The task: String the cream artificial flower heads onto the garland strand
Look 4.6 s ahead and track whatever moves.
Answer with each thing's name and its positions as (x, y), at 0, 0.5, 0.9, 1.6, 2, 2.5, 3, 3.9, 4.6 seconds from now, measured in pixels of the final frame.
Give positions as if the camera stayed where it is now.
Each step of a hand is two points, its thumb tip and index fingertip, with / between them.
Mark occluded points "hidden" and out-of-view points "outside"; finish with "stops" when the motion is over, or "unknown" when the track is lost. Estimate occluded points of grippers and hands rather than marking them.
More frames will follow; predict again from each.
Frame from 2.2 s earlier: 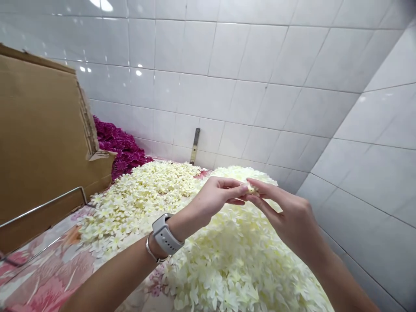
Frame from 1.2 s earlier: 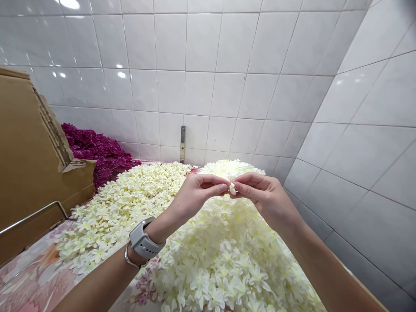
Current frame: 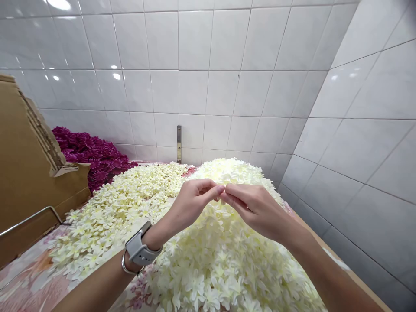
cream artificial flower head stack: (224, 189) (219, 185) (224, 194) (227, 181) (230, 186) (217, 182) (219, 186) stops
left hand: (227, 186)/(226, 201) (224, 184)/(223, 192) (230, 193)/(227, 201) (227, 185)/(227, 191) (231, 190)/(230, 198) (221, 181)/(218, 187) (225, 184)/(222, 192) (221, 182)/(218, 196) (223, 185)/(222, 192)
right hand: (223, 194)/(231, 209) (231, 176)/(247, 189) (221, 193)/(231, 202) (231, 177)/(232, 184) (231, 179)/(230, 185) (231, 177)/(247, 186) (242, 176)/(242, 175) (223, 189)/(228, 187) (232, 179)/(237, 181)

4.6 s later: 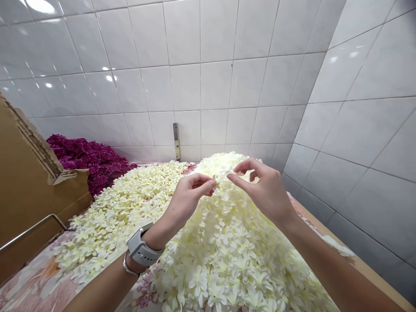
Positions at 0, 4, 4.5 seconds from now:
cream artificial flower head stack: (216, 182) (200, 160) (201, 168)
left hand: (220, 181)/(219, 188) (198, 166)/(197, 166) (203, 170)/(202, 173)

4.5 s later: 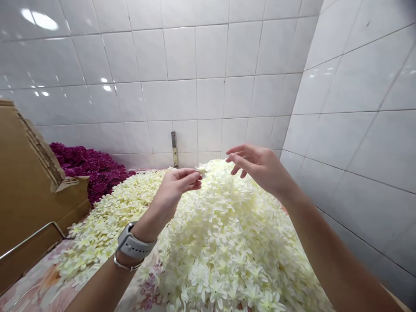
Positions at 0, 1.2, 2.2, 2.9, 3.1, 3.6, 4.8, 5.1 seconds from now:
cream artificial flower head stack: (202, 172) (204, 181) (211, 179) (215, 180) (216, 182) (211, 182) (213, 180) (210, 176)
left hand: (203, 174)/(202, 177) (207, 181)/(208, 187) (212, 182)/(217, 183) (217, 182)/(219, 184) (218, 185)/(218, 187) (214, 180)/(214, 185) (215, 181)/(215, 182) (215, 180)/(215, 179)
right hand: (227, 160)/(225, 163) (225, 169)/(221, 167) (211, 183)/(208, 182) (214, 181)/(218, 186) (214, 183)/(223, 190) (212, 180)/(217, 187) (212, 182)/(217, 186) (214, 176)/(214, 179)

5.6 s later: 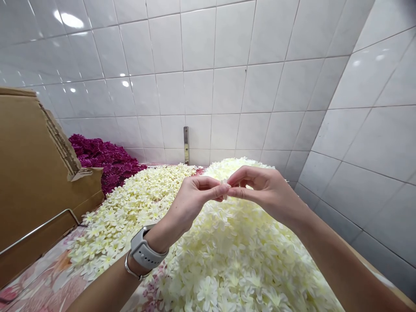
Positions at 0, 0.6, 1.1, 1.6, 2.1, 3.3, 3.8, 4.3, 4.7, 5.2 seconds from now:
right hand: (226, 191)/(229, 192) (234, 177)/(235, 179) (224, 193)/(230, 193) (229, 182)/(232, 189) (230, 184)/(233, 190) (249, 167)/(242, 167) (247, 168)/(249, 167) (246, 164)/(255, 169) (238, 175)/(238, 181) (240, 168)/(233, 166)

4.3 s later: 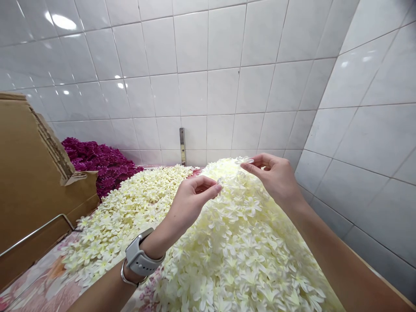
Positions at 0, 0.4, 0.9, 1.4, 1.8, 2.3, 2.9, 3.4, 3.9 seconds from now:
left hand: (228, 187)/(224, 194) (228, 185)/(226, 189) (226, 185)/(223, 188) (222, 181)/(222, 183) (226, 184)/(225, 189) (228, 183)/(226, 188) (228, 188)/(224, 193) (228, 187)/(227, 190) (224, 188)/(225, 196)
right hand: (240, 165)/(248, 169) (231, 175)/(231, 181) (233, 168)/(227, 166) (232, 172)/(231, 174) (223, 187)/(226, 190) (223, 183)/(225, 190) (222, 190)/(227, 193) (226, 185)/(223, 191) (250, 159)/(251, 163)

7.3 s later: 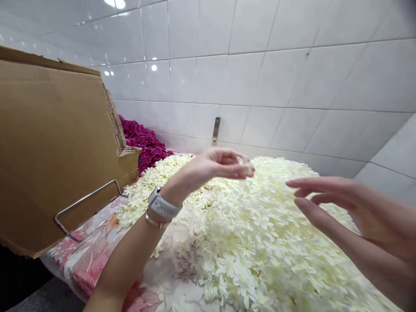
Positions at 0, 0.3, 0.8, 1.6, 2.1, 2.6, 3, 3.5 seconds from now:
cream artificial flower head stack: (248, 166) (302, 189) (298, 187) (287, 180) (290, 183) (289, 183) (289, 188) (286, 186)
left hand: (247, 170)/(251, 165) (313, 203)/(309, 203) (296, 192)/(299, 194) (298, 184)/(291, 190) (300, 186)/(293, 194) (296, 184)/(291, 194) (296, 190)/(290, 196) (298, 190)/(290, 195)
right hand: (298, 204)/(295, 188) (309, 202)/(306, 195) (299, 189)/(304, 191) (306, 168)/(301, 170) (302, 174)/(299, 181) (300, 175)/(295, 185) (295, 187)/(290, 196) (293, 187)/(291, 195)

